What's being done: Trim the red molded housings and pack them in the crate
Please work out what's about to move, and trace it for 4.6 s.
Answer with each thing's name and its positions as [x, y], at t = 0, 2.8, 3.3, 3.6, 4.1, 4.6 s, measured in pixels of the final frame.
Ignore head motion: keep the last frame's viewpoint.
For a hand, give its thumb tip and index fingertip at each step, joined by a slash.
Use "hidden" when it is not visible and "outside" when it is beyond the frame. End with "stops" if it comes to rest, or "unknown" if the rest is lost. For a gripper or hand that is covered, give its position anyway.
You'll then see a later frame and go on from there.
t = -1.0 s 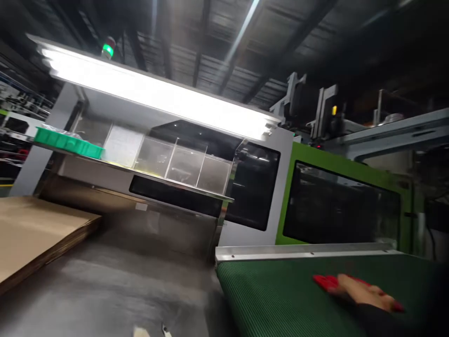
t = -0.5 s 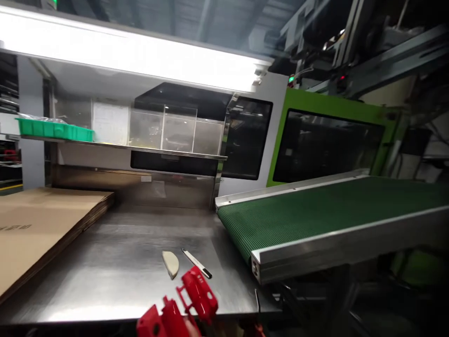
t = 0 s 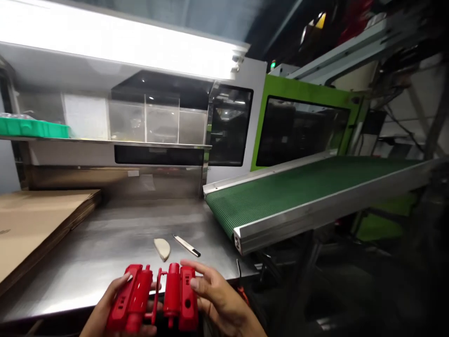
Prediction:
red molded housing: [130, 300] hidden hidden hidden [120, 303] [99, 319]
red molded housing: [180, 296] hidden [121, 260] stops
white-handled trimming knife: [187, 246] [187, 246] [187, 246] [180, 239] [162, 303] [152, 329]

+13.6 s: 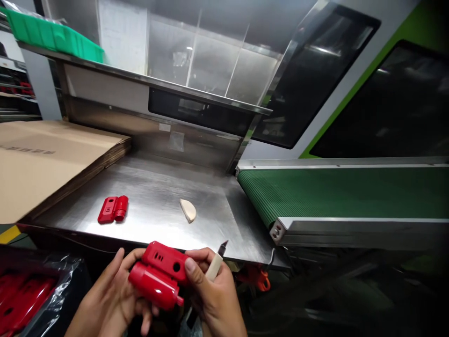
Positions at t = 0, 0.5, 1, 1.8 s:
red molded housing: [160, 275] [143, 280] [148, 284] [143, 286]
white-handled trimming knife: [215, 266] hidden hidden [180, 271]
left hand: [133, 252]/[157, 254] [112, 246]/[146, 229] [117, 268]/[147, 236] [141, 258]/[159, 244]

